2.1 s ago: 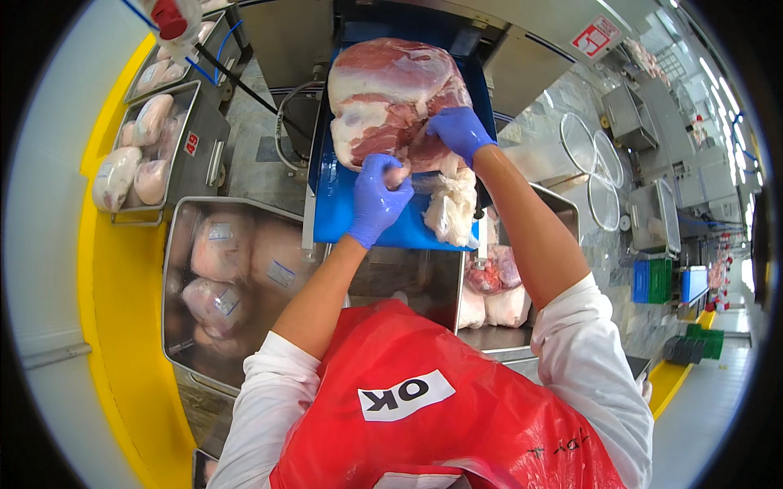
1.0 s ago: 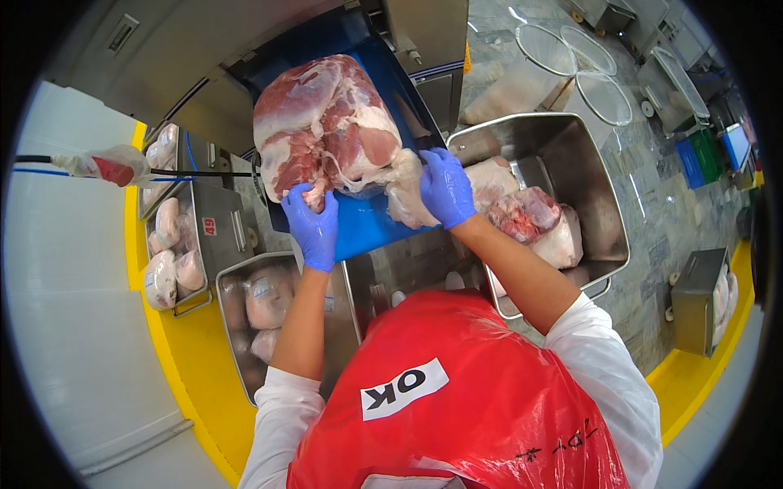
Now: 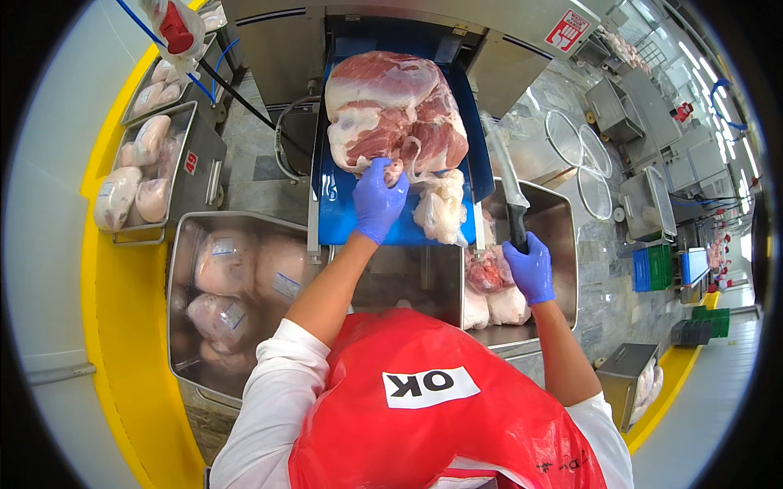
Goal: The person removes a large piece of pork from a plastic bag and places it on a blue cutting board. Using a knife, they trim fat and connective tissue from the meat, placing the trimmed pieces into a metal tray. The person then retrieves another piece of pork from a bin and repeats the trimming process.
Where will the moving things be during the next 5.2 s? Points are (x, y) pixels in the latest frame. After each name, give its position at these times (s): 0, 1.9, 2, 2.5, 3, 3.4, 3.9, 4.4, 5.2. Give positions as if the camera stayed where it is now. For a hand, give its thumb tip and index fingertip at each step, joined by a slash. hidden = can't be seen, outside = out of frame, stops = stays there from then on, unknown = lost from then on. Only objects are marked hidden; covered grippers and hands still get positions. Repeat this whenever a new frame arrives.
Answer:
black-handled knife: (511, 189) (449, 160) (454, 163) (464, 178) (456, 168) (468, 159) (474, 176) (477, 185) (474, 167)
left hand: (402, 172)/(390, 163) (410, 180)/(396, 170) (406, 179)/(392, 169) (399, 179)/(384, 169) (401, 174)/(387, 168) (397, 179)/(384, 172) (386, 179)/(374, 173) (391, 179)/(376, 172) (399, 174)/(384, 167)
right hand: (505, 244)/(513, 238) (483, 172)/(458, 155) (489, 186)/(465, 160) (499, 208)/(482, 181) (495, 207)/(484, 184) (512, 179)/(486, 157) (515, 210)/(502, 177) (475, 224)/(488, 207) (405, 162)/(401, 154)

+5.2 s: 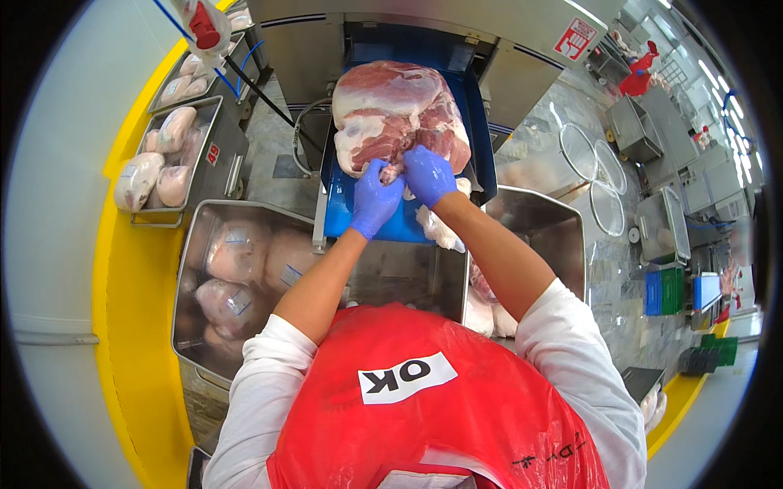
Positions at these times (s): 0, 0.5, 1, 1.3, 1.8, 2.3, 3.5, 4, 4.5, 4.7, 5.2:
clear plastic bag: (439, 222) (439, 224) (434, 223) (439, 217) (442, 213) (440, 212) (441, 216) (436, 213) (426, 207) (419, 219) (415, 221)
right hand: (409, 167)/(405, 159) (421, 185)/(412, 176) (428, 197)/(424, 191) (445, 178)/(441, 173) (427, 128)/(417, 127) (462, 129)/(450, 130) (398, 149)/(399, 142) (406, 195)/(416, 181) (389, 194)/(387, 196) (401, 194)/(396, 198) (397, 168)/(396, 180)

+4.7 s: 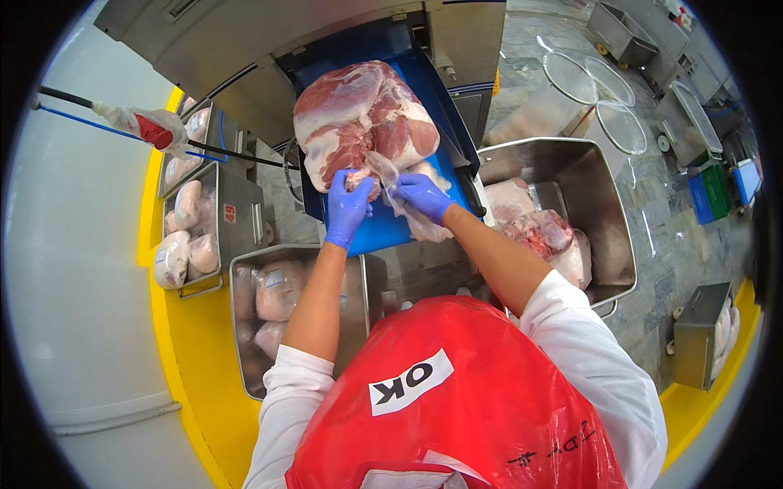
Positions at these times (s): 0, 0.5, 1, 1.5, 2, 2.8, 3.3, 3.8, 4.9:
clear plastic bag: (420, 210) (417, 214) (422, 224) (423, 215) (420, 221) (428, 214) (416, 220) (409, 219) (441, 213)
left hand: (371, 180)/(360, 175) (375, 176)/(364, 172) (376, 175)/(365, 174) (385, 178)/(372, 174) (381, 173)/(366, 169) (386, 175)/(370, 171) (376, 171)/(362, 166) (375, 175)/(356, 168) (367, 151)/(370, 148)
right hand: (392, 194)/(389, 199) (378, 170)/(384, 181) (392, 177)/(388, 168) (391, 135)/(389, 140) (401, 148)/(395, 157) (419, 138)/(419, 144) (409, 122)/(406, 130) (428, 105)/(422, 109) (508, 76)/(518, 91)

